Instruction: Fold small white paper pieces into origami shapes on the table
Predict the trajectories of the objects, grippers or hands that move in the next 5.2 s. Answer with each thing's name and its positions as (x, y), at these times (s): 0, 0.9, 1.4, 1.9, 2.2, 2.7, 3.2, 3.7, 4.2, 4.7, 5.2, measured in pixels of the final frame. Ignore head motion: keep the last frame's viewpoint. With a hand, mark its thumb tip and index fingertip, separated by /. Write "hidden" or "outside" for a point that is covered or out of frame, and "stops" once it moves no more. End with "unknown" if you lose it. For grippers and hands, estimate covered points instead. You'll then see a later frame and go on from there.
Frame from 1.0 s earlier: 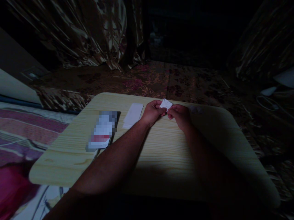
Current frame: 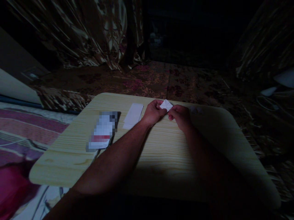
left hand: (168, 111)/(165, 104) (169, 113)/(166, 105) (169, 113)/(166, 106) (170, 114)/(167, 106) (171, 113)/(167, 107) (170, 112)/(165, 114) stops

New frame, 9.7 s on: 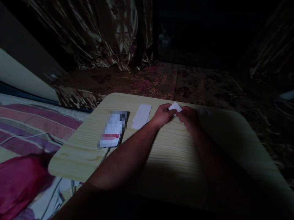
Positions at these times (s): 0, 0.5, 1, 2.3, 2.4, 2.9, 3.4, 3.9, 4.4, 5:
left hand: (179, 111)/(175, 112) (179, 111)/(175, 112) (179, 112)/(175, 112) (178, 106)/(173, 109) (178, 106)/(173, 108) (178, 109)/(174, 106) (177, 111)/(174, 105) (176, 110)/(175, 104) (176, 108)/(172, 103) (175, 109)/(173, 103)

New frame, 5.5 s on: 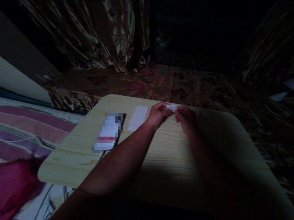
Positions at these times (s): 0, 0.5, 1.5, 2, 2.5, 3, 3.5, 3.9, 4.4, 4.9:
small folded white paper: (172, 108) (169, 108) (170, 116) (170, 117) (172, 123) (173, 122) (174, 118) (174, 121) (176, 125) (174, 128)
left hand: (173, 112)/(170, 108) (173, 112)/(170, 103) (172, 112)/(170, 110) (173, 113)/(171, 110) (175, 119)/(173, 114) (175, 120)/(174, 114) (176, 116)/(173, 117) (176, 119)/(173, 119) (176, 122)/(174, 122) (175, 126)/(175, 125)
right hand: (175, 111)/(176, 112) (174, 113)/(176, 110) (175, 114)/(174, 111) (175, 115)/(174, 112) (176, 119)/(175, 117) (177, 121)/(177, 117) (178, 118)/(178, 115) (178, 119)/(177, 116) (178, 122)/(177, 119) (178, 124)/(177, 123)

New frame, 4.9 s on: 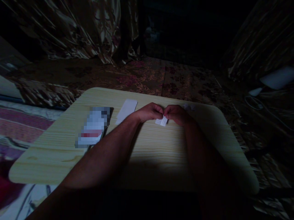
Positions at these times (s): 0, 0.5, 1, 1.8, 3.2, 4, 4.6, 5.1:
small folded white paper: (162, 120) (163, 119) (163, 118) (163, 118) (163, 118) (164, 118) (163, 118) (163, 110)
left hand: (162, 119)/(163, 118) (163, 117)/(163, 116) (163, 116)/(162, 116) (163, 115)/(163, 115) (163, 115)/(162, 115) (164, 114)/(162, 115) (165, 115)/(163, 115) (164, 108)/(160, 108)
right hand: (165, 117)/(165, 116) (165, 114)/(165, 113) (164, 112)/(164, 112) (164, 112)/(165, 111) (165, 112)/(165, 111) (165, 112)/(165, 111) (165, 111)/(165, 111) (165, 109)/(165, 107)

